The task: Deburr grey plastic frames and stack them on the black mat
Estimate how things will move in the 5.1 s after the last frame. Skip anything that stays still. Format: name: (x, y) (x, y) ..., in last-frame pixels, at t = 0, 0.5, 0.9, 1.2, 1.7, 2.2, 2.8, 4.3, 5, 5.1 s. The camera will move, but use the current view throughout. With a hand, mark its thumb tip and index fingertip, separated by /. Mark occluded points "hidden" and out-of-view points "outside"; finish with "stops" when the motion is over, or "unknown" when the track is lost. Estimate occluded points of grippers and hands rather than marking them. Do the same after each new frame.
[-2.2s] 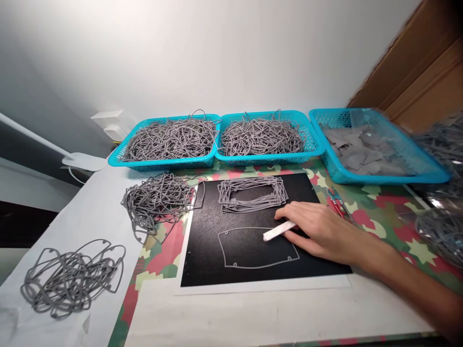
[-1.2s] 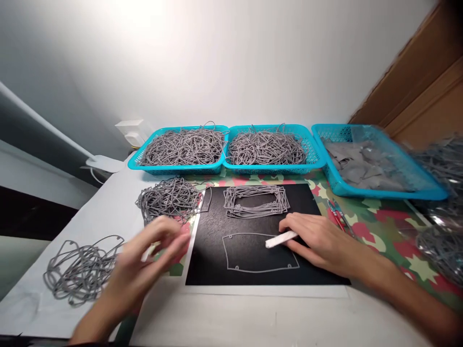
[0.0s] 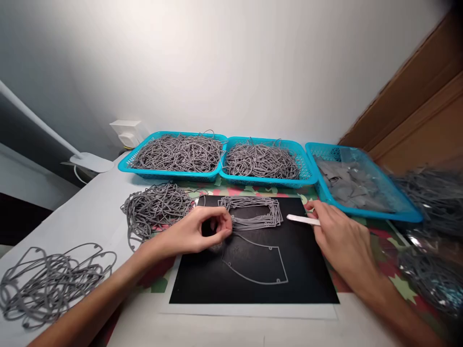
white deburring tool: (304, 220) (322, 215) (292, 230) (276, 243) (288, 218) (282, 204) (282, 226) (279, 224) stops
grey plastic frame: (255, 258) (255, 258) (255, 257) (255, 257) (247, 222) (249, 213) hidden hidden hidden hidden
left hand: (231, 232)/(226, 237) (232, 228)/(225, 234) (230, 228)/(229, 233) (228, 227)/(231, 227) (226, 206)/(225, 203) (226, 198)/(227, 199) (189, 178)/(173, 200) (66, 92)/(90, 101) unknown
right hand: (320, 215)/(307, 212) (300, 213)/(299, 231) (277, 235)/(285, 233) (270, 245)/(274, 246) (279, 219)/(278, 219) (280, 205)/(273, 202) (283, 225)/(276, 222) (280, 226)/(274, 221) (278, 227)/(271, 223) (279, 228)/(272, 225)

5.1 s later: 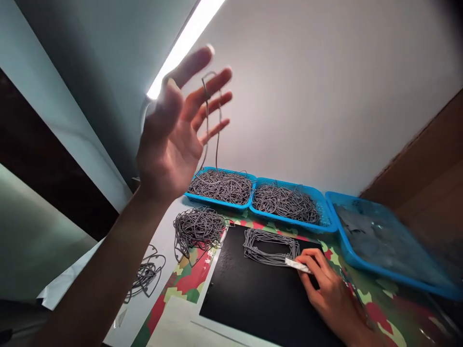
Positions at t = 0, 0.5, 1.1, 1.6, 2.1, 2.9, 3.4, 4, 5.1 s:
white deburring tool: (298, 266) (318, 262) outside (309, 273) (312, 273) (317, 276) (321, 293) (324, 310) (330, 320)
grey plastic frame: (211, 125) (297, 333) outside (281, 294) (280, 296) (280, 296) (280, 296) (280, 296) (282, 289)
left hand: (202, 84)/(222, 61) (284, 283)/(279, 288) (269, 288)/(264, 288) (261, 265)/(256, 270) (255, 259)/(250, 263) (228, 238)/(242, 243) (228, 230)/(234, 242) (226, 223)/(242, 204) (258, 273)/(264, 276)
right hand: (300, 267)/(293, 263) (314, 262)/(308, 264) outside (302, 283)/(306, 285) (309, 272)/(306, 277) (312, 265)/(308, 272) (307, 264)/(310, 278) (305, 283)/(305, 283) (313, 278)/(309, 273)

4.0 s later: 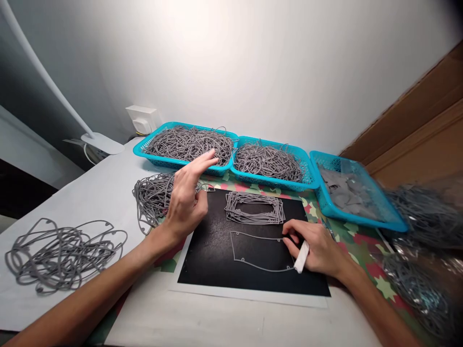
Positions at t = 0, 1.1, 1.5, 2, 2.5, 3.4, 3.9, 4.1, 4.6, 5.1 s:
white deburring tool: (302, 256) (309, 266) (302, 247) (292, 232) (291, 225) (292, 234) stops
grey plastic frame: (263, 252) (264, 245) (264, 219) (257, 209) (256, 208) hidden hidden hidden hidden hidden
grey plastic frame: hidden hidden hidden hidden hidden hidden (168, 198) (162, 192) (201, 207) (208, 215)
left hand: (200, 188)/(220, 163) (241, 235)/(247, 238) (246, 209)/(239, 212) (241, 199)/(239, 201) (236, 198)/(240, 202) (191, 179)/(178, 183) (174, 168)/(169, 174) (160, 143)/(162, 153) (211, 179)/(210, 178) (212, 209)/(205, 212)
right hand: (286, 237)/(285, 237) (294, 232)/(293, 229) (291, 220)/(285, 217) (284, 211)/(281, 208) (284, 205)/(283, 206) (284, 213)/(282, 211) (283, 214)/(281, 215) stops

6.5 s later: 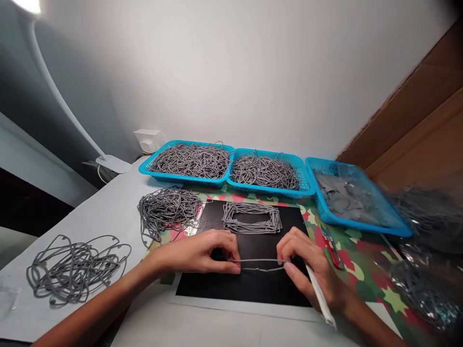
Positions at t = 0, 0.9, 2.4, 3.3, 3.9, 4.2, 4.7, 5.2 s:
white deburring tool: (319, 293) (291, 267) (290, 266) (312, 280) (281, 249) (289, 241) (283, 236) (281, 230)
grey plastic frame: (260, 265) (249, 258) (249, 256) (256, 233) (246, 270) (253, 250) (251, 222) (251, 218)
left hand: (242, 274)/(237, 275) (238, 243)/(224, 251) (214, 256)/(218, 251) (233, 238)/(224, 243) (230, 270)/(221, 267) (232, 238)/(223, 244) (230, 207)/(229, 212) (233, 203)/(230, 203)
right hand: (286, 260)/(291, 270) (278, 237)/(280, 247) (279, 240)/(278, 243) (287, 245)/(283, 244) (286, 247)/(279, 252) (286, 235)/(282, 238) (279, 228)/(278, 230) (277, 223)/(269, 208)

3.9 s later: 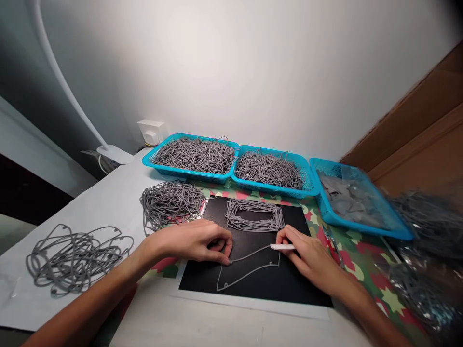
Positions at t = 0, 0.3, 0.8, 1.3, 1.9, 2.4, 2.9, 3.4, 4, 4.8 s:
white deburring tool: (284, 247) (293, 239) (287, 234) (285, 228) (290, 236) (293, 234) (293, 237) (294, 237) (292, 241) (271, 277)
grey plastic frame: (249, 267) (257, 247) (256, 219) (255, 215) hidden hidden hidden hidden hidden hidden
grey plastic frame: hidden hidden hidden hidden hidden hidden (175, 197) (163, 189) (192, 226) (237, 260)
left hand: (234, 266)/(224, 263) (237, 235)/(227, 241) (235, 204)/(233, 209) (238, 200)/(235, 200) (209, 193)/(190, 195) (197, 182)/(187, 190) (179, 162)/(171, 170) (123, 143)/(128, 157) (204, 198)/(204, 201) (215, 213)/(210, 222)
right hand: (289, 245)/(281, 250) (289, 234)/(286, 237) (283, 227)/(282, 228) (281, 221)/(273, 207) (284, 226)/(280, 222) (286, 226)/(281, 226) (286, 228)/(280, 229) (286, 229)/(279, 231) (284, 232)/(278, 232) (258, 265)/(260, 265)

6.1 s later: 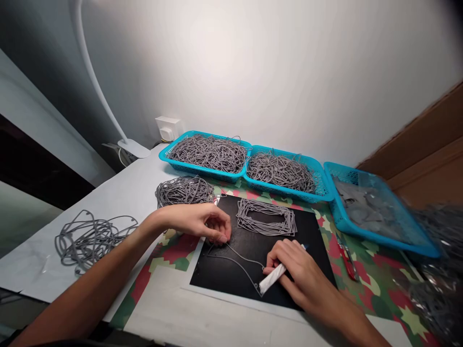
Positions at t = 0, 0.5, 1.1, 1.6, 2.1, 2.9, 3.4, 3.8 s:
white deburring tool: (273, 278) (297, 276) (298, 260) (304, 257) (303, 235) (288, 240) (296, 242) (296, 247)
grey plastic frame: (238, 265) (249, 254) (254, 249) (256, 248) (265, 220) hidden hidden hidden
left hand: (231, 244)/(227, 243) (237, 241)/(225, 241) (240, 229)/(227, 237) (243, 229)/(231, 236) (250, 203)/(243, 210) (254, 226)/(252, 219) (256, 221)/(254, 221) (237, 198)/(233, 200)
right hand: (274, 263)/(273, 273) (281, 254)/(278, 254) (285, 246)/(285, 252) (290, 242)/(289, 250) (294, 217)/(293, 218) (282, 225)/(280, 221) (289, 224)/(288, 227) (288, 227)/(288, 226)

